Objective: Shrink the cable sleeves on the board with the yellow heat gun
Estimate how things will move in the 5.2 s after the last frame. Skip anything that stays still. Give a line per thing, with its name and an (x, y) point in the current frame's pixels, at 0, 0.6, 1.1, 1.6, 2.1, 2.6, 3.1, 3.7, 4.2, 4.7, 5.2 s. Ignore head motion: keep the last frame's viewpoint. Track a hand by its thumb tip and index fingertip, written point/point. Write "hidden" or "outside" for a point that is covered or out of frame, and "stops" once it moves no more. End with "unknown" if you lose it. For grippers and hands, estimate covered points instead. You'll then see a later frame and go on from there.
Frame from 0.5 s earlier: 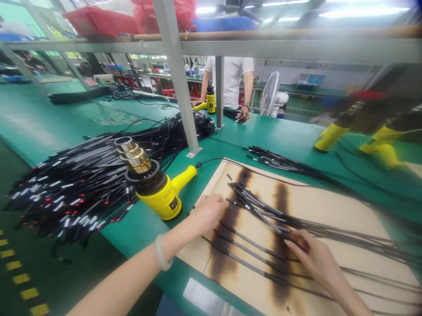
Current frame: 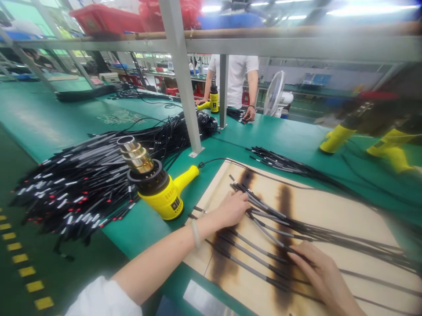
black cable with grey sleeve: (267, 233) (261, 230) (248, 228) (249, 228) (252, 231) stops
left hand: (247, 209)/(246, 213) (225, 207)/(226, 213) (207, 206)/(210, 210) unknown
right hand: (294, 257)/(290, 253) (295, 254)/(291, 248) (275, 244)/(268, 242) (274, 242)/(267, 238) (286, 250)/(283, 250) (291, 249)/(285, 238) (282, 217)/(276, 206) (294, 233)/(290, 234) (298, 238)/(292, 237) (280, 233)/(275, 231) (277, 230)/(272, 230)

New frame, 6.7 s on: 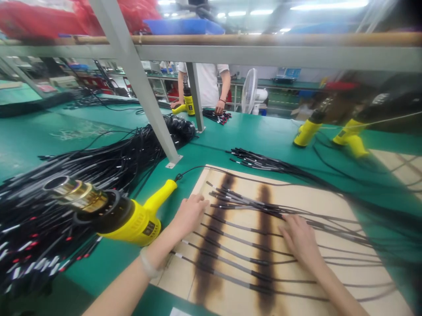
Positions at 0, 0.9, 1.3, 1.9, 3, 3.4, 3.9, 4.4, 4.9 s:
black cable with grey sleeve: hidden (243, 208) (241, 217) stops
left hand: (204, 209)/(209, 207) (219, 193)/(219, 192) (203, 198)/(205, 202) (191, 205)/(196, 209) (217, 200)/(221, 199) (226, 197)/(238, 191) (233, 191)/(232, 192) (236, 198)/(237, 202) (241, 192)/(240, 193)
right hand: (281, 227)/(281, 220) (256, 218)/(254, 219) (262, 229)/(259, 225) (258, 228)/(255, 225) (285, 217)/(285, 211) (282, 212)/(279, 210) (293, 220)/(290, 216) (299, 226)/(292, 220) (279, 218)/(281, 215)

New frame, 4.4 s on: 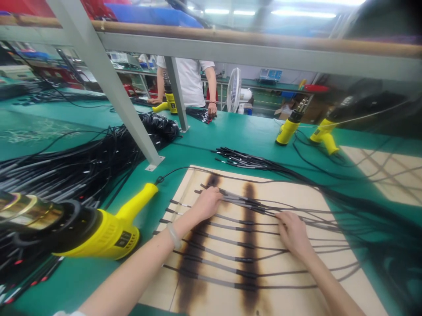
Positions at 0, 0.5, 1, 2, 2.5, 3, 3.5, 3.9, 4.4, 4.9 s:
black cable with grey sleeve: (235, 202) (239, 199) (239, 202) (233, 206) (229, 210) (221, 209) (223, 211) (223, 212) (222, 212) (228, 214)
left hand: (221, 200)/(222, 203) (226, 193)/(225, 194) (225, 199)/(228, 198) (211, 196)/(213, 198) (195, 199)/(196, 204) (180, 200)/(186, 203) (180, 200)/(188, 199) (181, 199)/(188, 201) (177, 203)/(188, 202) (178, 203)/(188, 203)
right hand: (281, 222)/(275, 217) (263, 216)/(264, 214) (261, 215)/(262, 218) (262, 219)/(259, 218) (251, 216)/(248, 215) (239, 214)/(235, 214) (242, 216)/(238, 216) (241, 217)/(238, 217) (241, 217)/(236, 217) (251, 220)/(247, 220)

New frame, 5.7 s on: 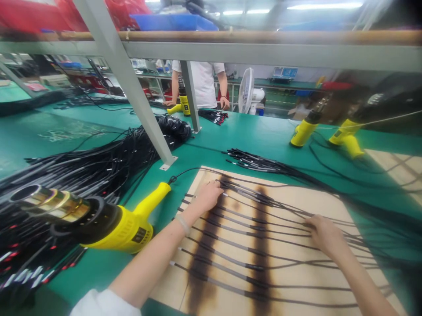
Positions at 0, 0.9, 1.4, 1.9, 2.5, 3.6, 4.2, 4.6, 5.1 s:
black cable with grey sleeve: (241, 198) (234, 204) (232, 205) (230, 204) (230, 206) (238, 207) stops
left hand: (217, 193)/(221, 196) (195, 191)/(201, 191) (194, 190)/(199, 191) (197, 196)/(205, 196) (197, 196)/(201, 198) (223, 190)/(232, 182) (217, 187)/(220, 189) (217, 188)/(219, 190) (205, 186)/(214, 188)
right hand: (315, 228)/(305, 222) (247, 209)/(244, 208) (243, 209)/(241, 209) (237, 207)/(237, 208) (220, 201)/(219, 202) (274, 208)/(269, 200) (264, 207)/(261, 205) (270, 210)/(267, 207) (258, 207)/(255, 205)

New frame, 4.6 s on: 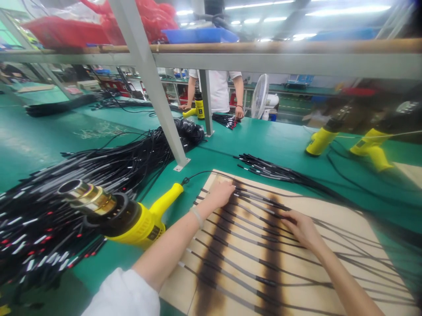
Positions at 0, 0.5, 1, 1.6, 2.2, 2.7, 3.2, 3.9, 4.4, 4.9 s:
black cable with grey sleeve: (257, 205) (253, 205) (248, 204) (250, 204) (249, 205) (249, 206) (249, 205) (250, 204) (252, 207) (252, 208)
left hand: (229, 192)/(231, 194) (218, 188)/(226, 191) (208, 187)/(216, 187) (210, 186)/(217, 187) (209, 186)/(216, 187) (209, 185)/(215, 186) (209, 187)/(215, 188) (208, 187)/(217, 188) (207, 189)/(216, 188) (231, 191)/(232, 194)
right hand: (284, 219)/(280, 216) (271, 214)/(268, 212) (259, 209)/(255, 208) (262, 210)/(257, 208) (260, 209)/(256, 207) (261, 209)/(256, 207) (259, 209)/(255, 207) (260, 208)/(256, 206) (270, 215)/(265, 214) (279, 209)/(275, 205)

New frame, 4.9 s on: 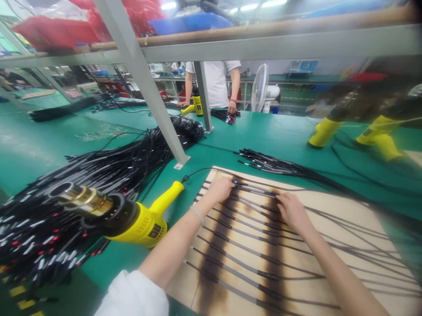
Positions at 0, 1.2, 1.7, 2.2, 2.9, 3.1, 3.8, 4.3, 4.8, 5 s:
black heat gun power cord: (233, 174) (233, 174) (233, 174) (233, 174) (233, 174) (233, 174) (233, 173) (236, 160) (236, 165) (236, 165)
left hand: (231, 187)/(232, 190) (236, 178)/(237, 180) (228, 182)/(230, 184) (216, 179)/(221, 182) (211, 179)/(219, 178) (209, 180)/(218, 179) (217, 177)/(223, 176) (224, 170)/(228, 161) (239, 182)/(242, 181) (239, 181)/(242, 183)
right hand: (280, 204)/(276, 200) (279, 200)/(276, 197) (281, 204)/(278, 202) (270, 200)/(268, 199) (266, 198)/(262, 197) (265, 198)/(262, 197) (286, 198)/(283, 193) (290, 194)/(281, 185) (298, 199)/(294, 194) (294, 198)/(292, 197)

